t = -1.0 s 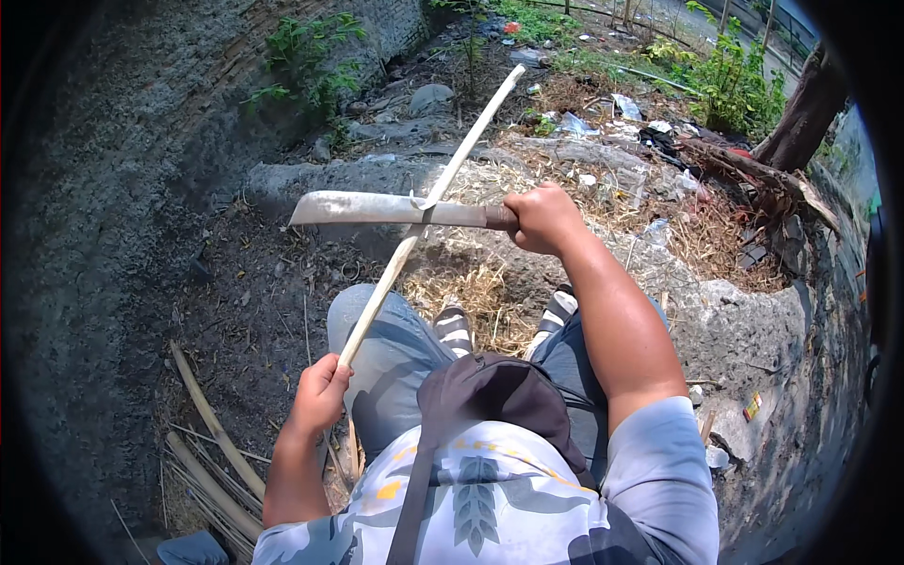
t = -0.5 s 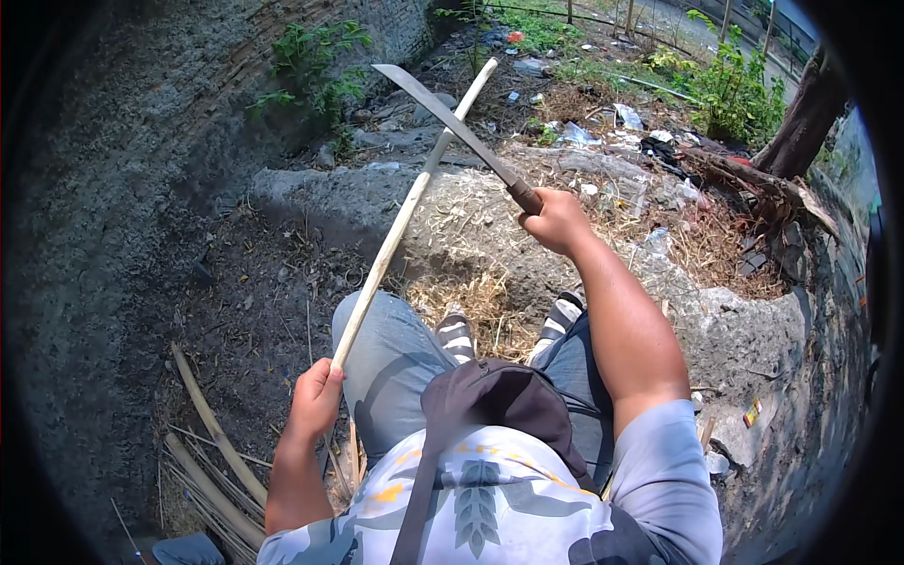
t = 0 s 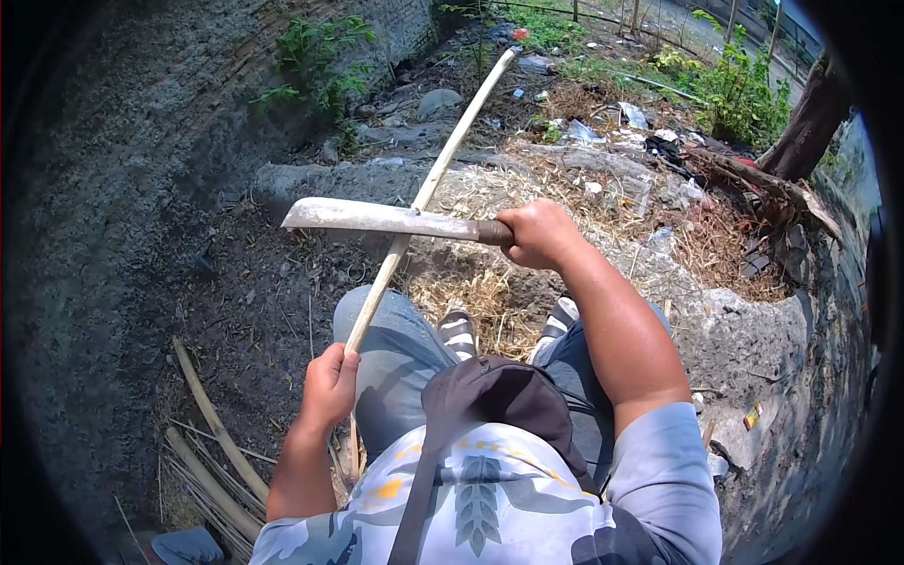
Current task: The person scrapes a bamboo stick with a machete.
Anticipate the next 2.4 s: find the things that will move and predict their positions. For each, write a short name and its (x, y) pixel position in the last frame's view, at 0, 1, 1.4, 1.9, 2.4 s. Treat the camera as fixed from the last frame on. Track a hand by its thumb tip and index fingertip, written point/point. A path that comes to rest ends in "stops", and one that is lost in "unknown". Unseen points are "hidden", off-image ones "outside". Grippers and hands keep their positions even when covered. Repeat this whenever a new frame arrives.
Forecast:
pale shaved bamboo stick: (421, 202) (419, 220) (425, 217) (427, 227) (403, 229)
machete with brown handle: (398, 220) (409, 203) (379, 270) (405, 231) (513, 120)
left hand: (353, 354)/(354, 364) (345, 368)/(349, 379) (354, 367)/(359, 377) (353, 372)/(357, 383) (334, 383)/(340, 394)
right hand: (509, 246)/(506, 236) (515, 243)/(512, 234) (491, 265)/(489, 252) (510, 251)/(507, 240) (554, 207)/(559, 201)

